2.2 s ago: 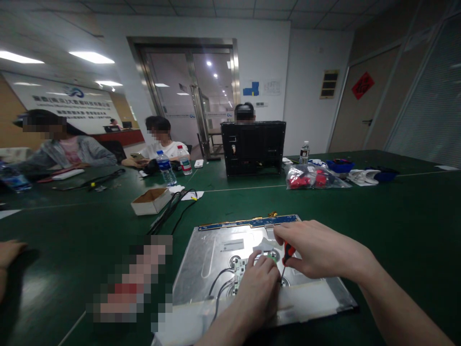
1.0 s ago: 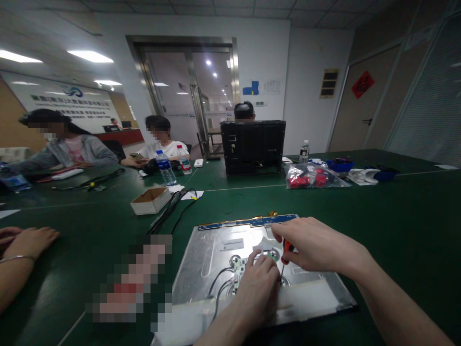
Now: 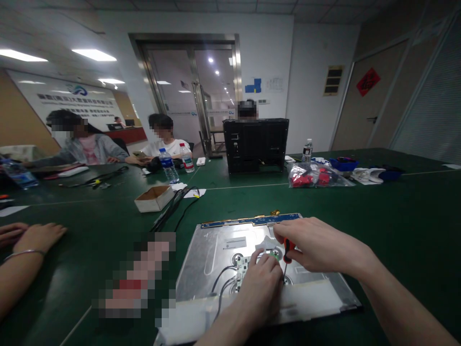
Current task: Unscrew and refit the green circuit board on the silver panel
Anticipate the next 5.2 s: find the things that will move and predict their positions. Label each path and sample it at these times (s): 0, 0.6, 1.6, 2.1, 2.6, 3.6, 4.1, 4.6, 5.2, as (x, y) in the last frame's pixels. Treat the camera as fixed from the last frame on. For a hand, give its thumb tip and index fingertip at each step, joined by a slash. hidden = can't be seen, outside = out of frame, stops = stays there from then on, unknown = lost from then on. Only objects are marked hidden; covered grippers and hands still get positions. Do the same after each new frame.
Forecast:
right hand: (291, 251)/(285, 249) (287, 249)/(286, 246) (282, 251)/(290, 249) (284, 250)/(289, 246) (293, 250)/(284, 246) (281, 263)/(284, 250) (283, 254)/(286, 244) (285, 245)/(285, 244) (293, 258)/(284, 248)

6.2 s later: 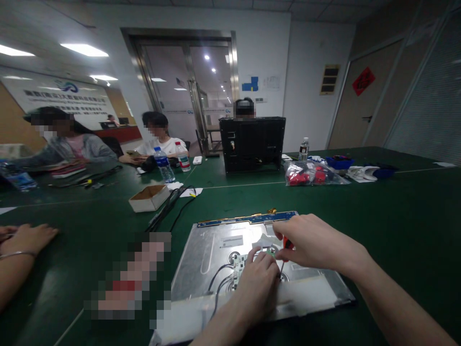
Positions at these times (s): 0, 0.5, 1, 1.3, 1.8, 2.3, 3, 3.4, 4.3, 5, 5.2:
right hand: (281, 251)/(283, 244) (281, 248)/(284, 244) (280, 252)/(280, 244) (284, 248)/(278, 243) (271, 242)/(285, 245) (274, 247)/(280, 243) (282, 250)/(276, 241) (275, 241)/(278, 241) (278, 254)/(276, 240) (272, 241)/(279, 240) (282, 249)/(275, 239)

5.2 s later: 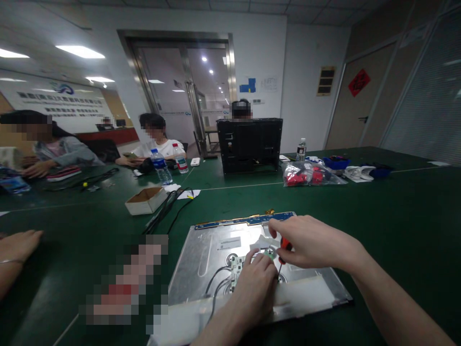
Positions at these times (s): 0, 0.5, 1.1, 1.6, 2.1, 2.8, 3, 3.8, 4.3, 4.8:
right hand: (279, 251)/(273, 241) (273, 245)/(277, 242) (271, 246)/(281, 245) (281, 260)/(274, 246) (281, 257)/(271, 244) (273, 248)/(279, 245) (279, 247)/(277, 241) (282, 255)/(275, 246) (283, 252)/(274, 240) (282, 256)/(277, 245)

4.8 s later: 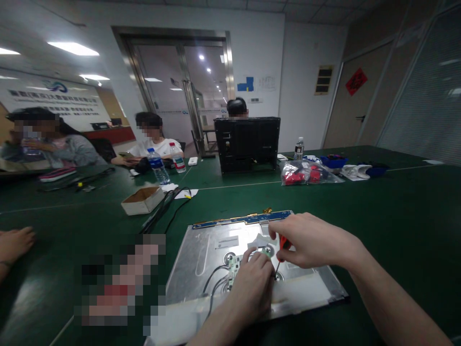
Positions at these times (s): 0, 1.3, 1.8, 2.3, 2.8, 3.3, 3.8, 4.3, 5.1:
right hand: (278, 254)/(274, 243) (277, 247)/(271, 241) (279, 250)/(271, 242) (283, 257)/(271, 244) (278, 250)/(273, 241) (275, 248)/(270, 236) (275, 251)/(273, 240) (288, 256)/(270, 247) (288, 254)/(275, 249)

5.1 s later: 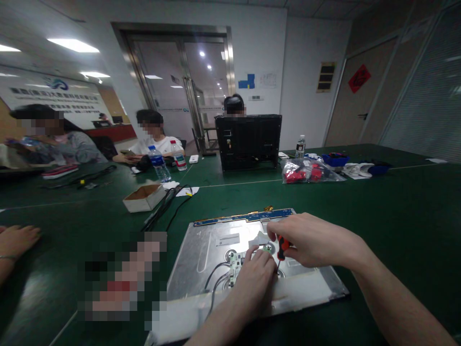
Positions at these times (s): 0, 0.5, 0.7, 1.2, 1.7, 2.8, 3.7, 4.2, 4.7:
right hand: (289, 252)/(276, 247) (281, 248)/(272, 240) (282, 248)/(272, 240) (282, 250)/(274, 244) (278, 246)/(274, 238) (277, 253)/(278, 245) (277, 249)/(281, 243) (276, 252)/(276, 245) (274, 253)/(273, 242)

